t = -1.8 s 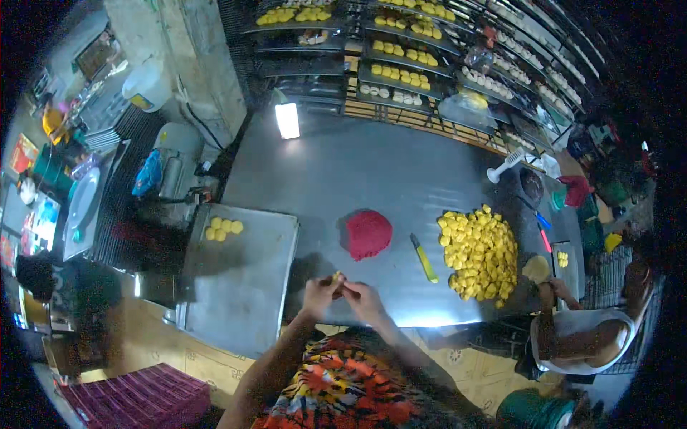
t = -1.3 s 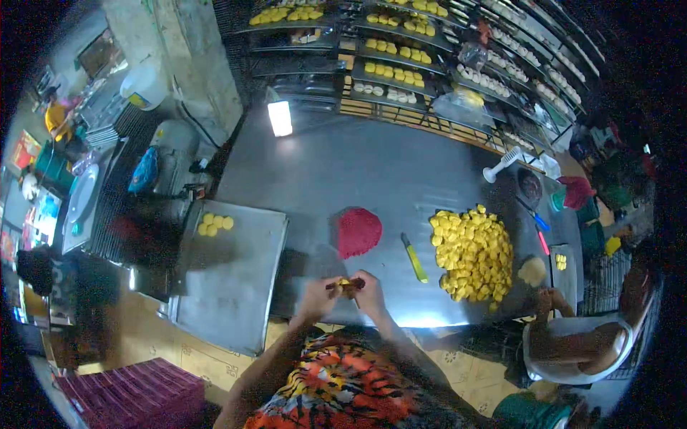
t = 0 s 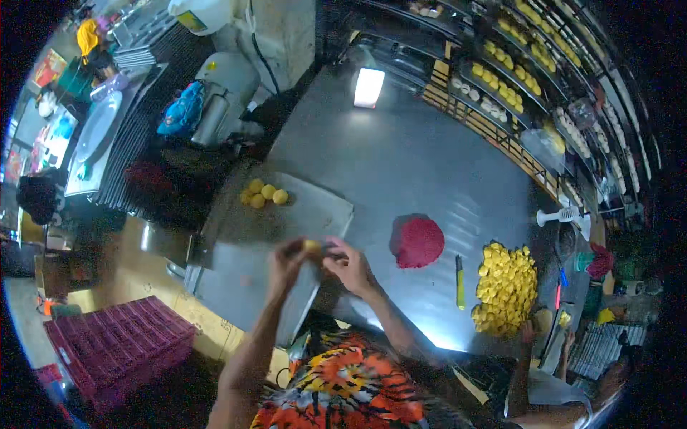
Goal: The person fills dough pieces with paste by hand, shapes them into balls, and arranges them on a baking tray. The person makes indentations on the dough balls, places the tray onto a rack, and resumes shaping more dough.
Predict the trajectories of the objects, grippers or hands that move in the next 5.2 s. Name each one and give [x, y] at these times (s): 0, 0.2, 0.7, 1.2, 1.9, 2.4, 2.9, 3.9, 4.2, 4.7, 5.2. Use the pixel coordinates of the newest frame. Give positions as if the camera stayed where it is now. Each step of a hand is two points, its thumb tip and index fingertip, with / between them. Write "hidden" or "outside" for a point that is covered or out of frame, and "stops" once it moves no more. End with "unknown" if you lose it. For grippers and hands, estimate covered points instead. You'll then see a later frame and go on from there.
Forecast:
yellow dough piece: [311, 248] [257, 199] [278, 203] [272, 208] stops
yellow dough piece: hidden hidden hidden [495, 289] [369, 284] [387, 310] [379, 291] [402, 312] [362, 283] [301, 199] [273, 204]
pinch of red paste: hidden hidden hidden hidden hidden [422, 276] [381, 286] hidden hidden hidden hidden
left hand: [304, 248]/[302, 241] [260, 216]/[264, 203] [274, 229]/[273, 217] [382, 290]/[385, 281] [365, 284]/[364, 280] [379, 299]/[376, 299] [372, 289]/[370, 290] [380, 309]/[382, 300] [348, 276]/[345, 266] [298, 213]/[297, 202] [257, 216]/[261, 203]
right hand: [333, 263]/[332, 247] [354, 276]/[353, 260] [490, 286]/[499, 278] [483, 286]/[485, 284] [435, 258]/[439, 250] [418, 280]/[417, 272] [382, 297]/[383, 286] [404, 313]/[401, 305] [365, 276]/[361, 272] [360, 269]/[358, 255] [463, 280]/[467, 274]

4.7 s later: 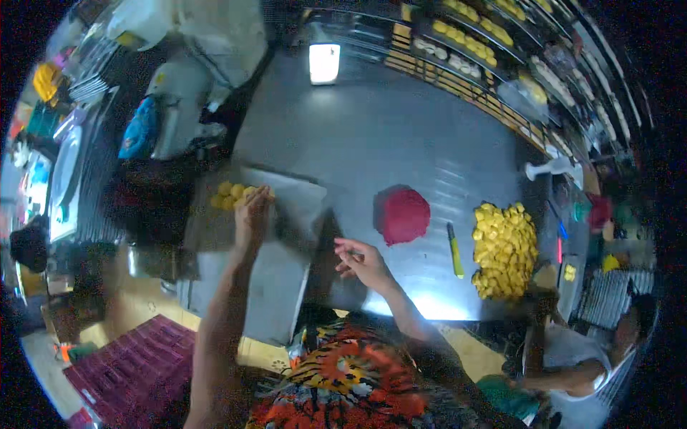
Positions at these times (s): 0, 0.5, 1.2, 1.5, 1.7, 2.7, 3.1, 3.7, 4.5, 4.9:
yellow dough piece: [265, 194] [242, 204] [268, 203] stops
yellow dough piece: hidden [465, 247] [368, 265] [343, 270] [352, 279] [370, 280] [387, 288] [374, 280] [259, 217] [261, 218]
pinch of red paste: hidden hidden hidden hidden [412, 230] [375, 272] hidden hidden hidden hidden
left hand: [267, 209]/[264, 197] [229, 220]/[230, 205] [358, 264]/[360, 259] [344, 270]/[341, 260] [352, 273]/[349, 272] [360, 278]/[359, 270] [377, 292]/[376, 287] [366, 283]/[361, 264] [268, 236]/[266, 215] [266, 259]/[271, 243]
right hand: [341, 255]/[337, 240] [454, 246]/[457, 238] [416, 233]/[421, 226] [412, 232]/[417, 225] [410, 234]/[415, 229] [367, 273]/[369, 263] [384, 286]/[385, 277] [370, 277]/[367, 265] [390, 275]/[387, 260] [470, 255]/[478, 246]

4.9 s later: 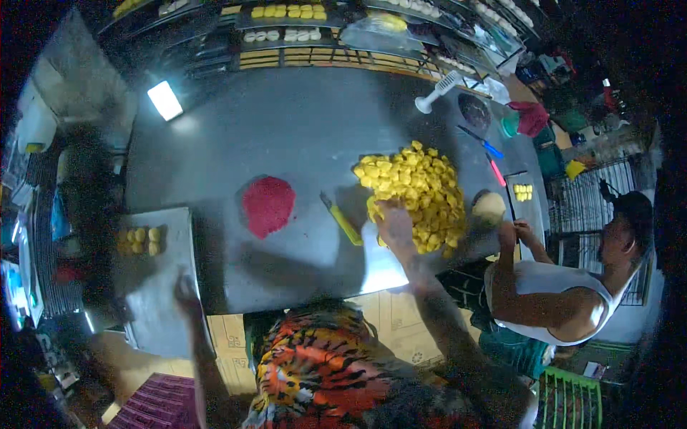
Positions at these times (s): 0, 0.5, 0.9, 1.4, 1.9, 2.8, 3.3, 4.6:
yellow dough piece: hidden [364, 201] [240, 263] [244, 295] [249, 267] [275, 278] [265, 270] [161, 236]
pinch of red paste: hidden hidden hidden [285, 222] [257, 271] hidden hidden hidden
left hand: [177, 283]/[179, 268] [249, 265]/[251, 258] [247, 264]/[248, 258] [248, 293]/[248, 291] [252, 263]/[260, 266] [275, 278]/[274, 278] [260, 275]/[258, 265] [191, 272]/[191, 265]
right hand: [375, 218]/[381, 206] [362, 203]/[364, 199] [290, 231]/[293, 218] [286, 230]/[286, 225] [265, 271]/[261, 262] [285, 275]/[278, 264] [267, 275]/[262, 269] [407, 214]/[410, 200]

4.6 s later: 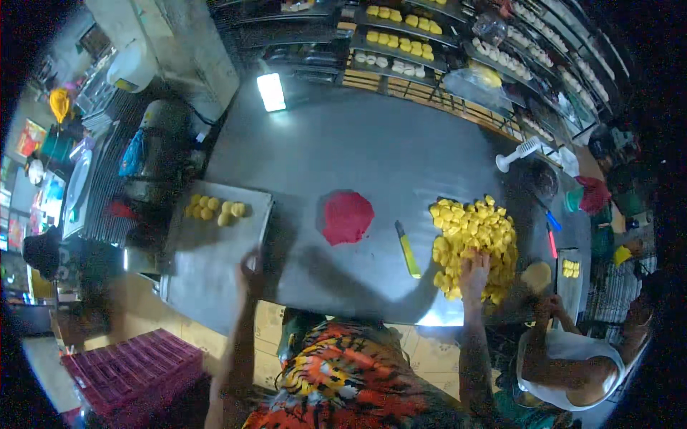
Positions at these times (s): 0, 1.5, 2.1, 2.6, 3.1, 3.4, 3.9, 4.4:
yellow dough piece: hidden [318, 278] [309, 273] [336, 283] [326, 275] [280, 261] [236, 220] [233, 222]
pinch of red paste: hidden [333, 260] [313, 273] hidden hidden hidden hidden hidden
left hand: [252, 253]/[254, 247] [321, 273]/[324, 273] [314, 274]/[313, 272] [331, 285]/[332, 284] [320, 281]/[318, 266] [282, 265]/[285, 259] [237, 237]/[240, 223] [273, 261]/[276, 253]
right hand: [465, 262]/[472, 249] [338, 268]/[339, 262] [317, 273]/[318, 265] [340, 285]/[340, 272] [327, 284]/[325, 268] [293, 260]/[289, 254] [333, 280]/[333, 272] [446, 249]/[450, 246]

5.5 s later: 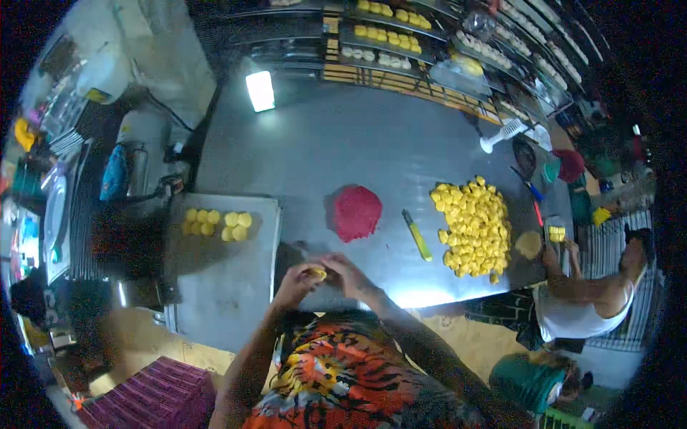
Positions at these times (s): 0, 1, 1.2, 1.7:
yellow dough piece: [319, 273] [330, 296] [322, 276] [338, 271]
pinch of red paste: hidden [364, 232] [359, 253] [342, 273]
left hand: [317, 276]/[320, 269] [333, 297]/[332, 298] [327, 276]/[329, 279] [334, 268]/[338, 270]
right hand: [329, 272]/[324, 260] [360, 238]/[364, 235] [359, 253]/[361, 252] [354, 275]/[351, 263]

